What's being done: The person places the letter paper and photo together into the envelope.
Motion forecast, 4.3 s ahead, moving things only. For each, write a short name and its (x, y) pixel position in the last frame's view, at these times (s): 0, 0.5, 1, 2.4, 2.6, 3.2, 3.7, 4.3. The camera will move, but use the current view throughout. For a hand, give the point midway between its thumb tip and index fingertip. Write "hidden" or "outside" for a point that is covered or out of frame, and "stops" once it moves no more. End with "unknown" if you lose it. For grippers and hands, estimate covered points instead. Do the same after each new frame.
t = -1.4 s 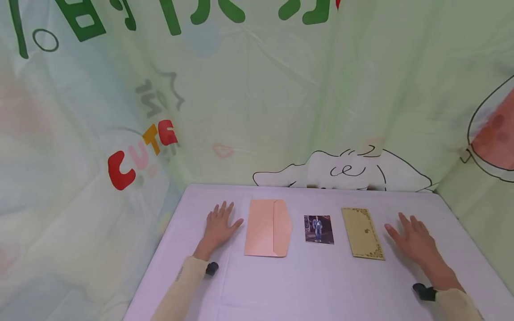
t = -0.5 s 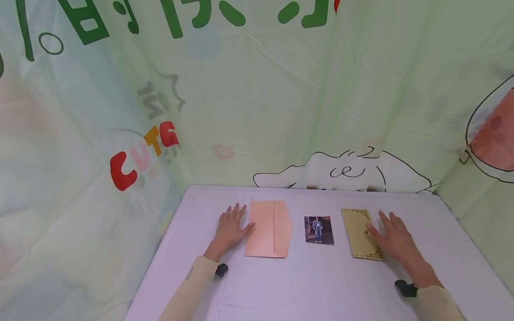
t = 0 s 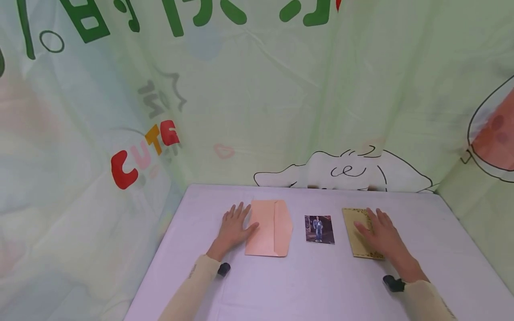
left hand: (265, 214) (270, 215) (276, 217) (289, 221) (289, 222) (289, 225) (284, 229) (285, 230)
right hand: (374, 216) (357, 216) (340, 217) (298, 223) (295, 226) stops

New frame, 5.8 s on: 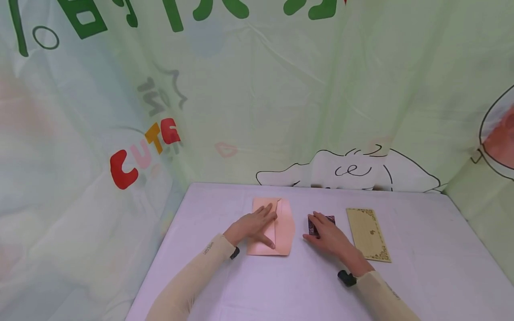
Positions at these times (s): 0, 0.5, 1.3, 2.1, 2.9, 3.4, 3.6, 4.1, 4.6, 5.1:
photo of a person: (323, 228) (323, 228) (323, 229) (322, 229) (323, 230) (323, 228) (322, 227) (317, 226) (311, 225) (304, 225)
right hand: (318, 225) (328, 224) (343, 221) (341, 221) (345, 220) (346, 218) (345, 217) (339, 217) (333, 216) (326, 217)

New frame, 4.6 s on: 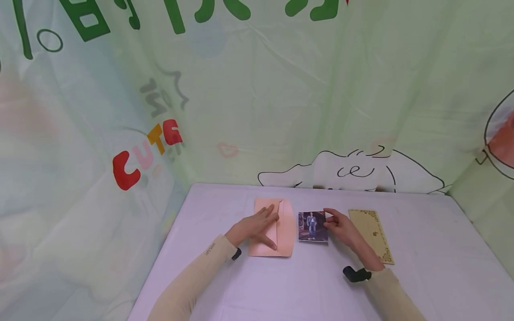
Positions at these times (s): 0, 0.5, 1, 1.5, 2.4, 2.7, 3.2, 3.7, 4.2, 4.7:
photo of a person: (313, 226) (306, 227) (300, 228) (293, 230) (284, 229) (282, 230) (280, 231) stops
right hand: (336, 217) (328, 218) (322, 218) (316, 219) (305, 219) (301, 219) (295, 220) (291, 220) stops

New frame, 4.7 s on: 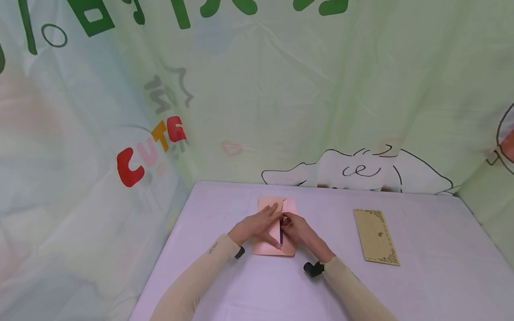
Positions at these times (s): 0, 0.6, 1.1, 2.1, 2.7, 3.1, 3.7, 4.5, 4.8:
right hand: (294, 221) (293, 222) (300, 221) (329, 225) (345, 225) (360, 228) (380, 229) (385, 225) (397, 224)

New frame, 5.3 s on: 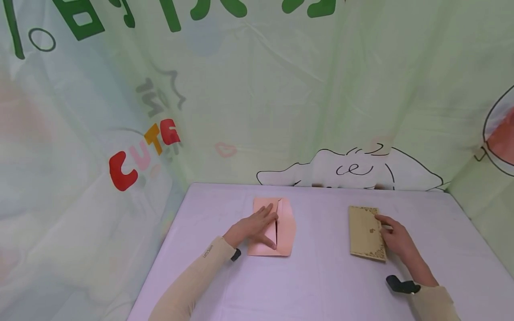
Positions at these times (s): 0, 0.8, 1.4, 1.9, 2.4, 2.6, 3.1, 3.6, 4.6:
tan folded letter paper: (367, 233) (355, 232) (348, 231) (342, 229) (334, 228) (331, 228) (324, 228) (316, 227) (303, 227)
right hand: (391, 222) (377, 220) (370, 219) (364, 218) (356, 217) (352, 216) (346, 216) (338, 215) (326, 215)

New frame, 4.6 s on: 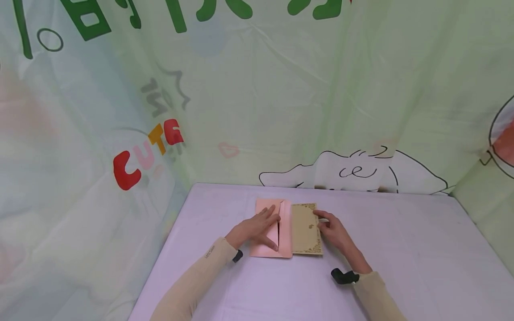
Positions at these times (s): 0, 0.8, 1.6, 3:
tan folded letter paper: (306, 229) (299, 229) (290, 230) (281, 230)
right hand: (328, 217) (320, 217) (312, 218) (297, 219)

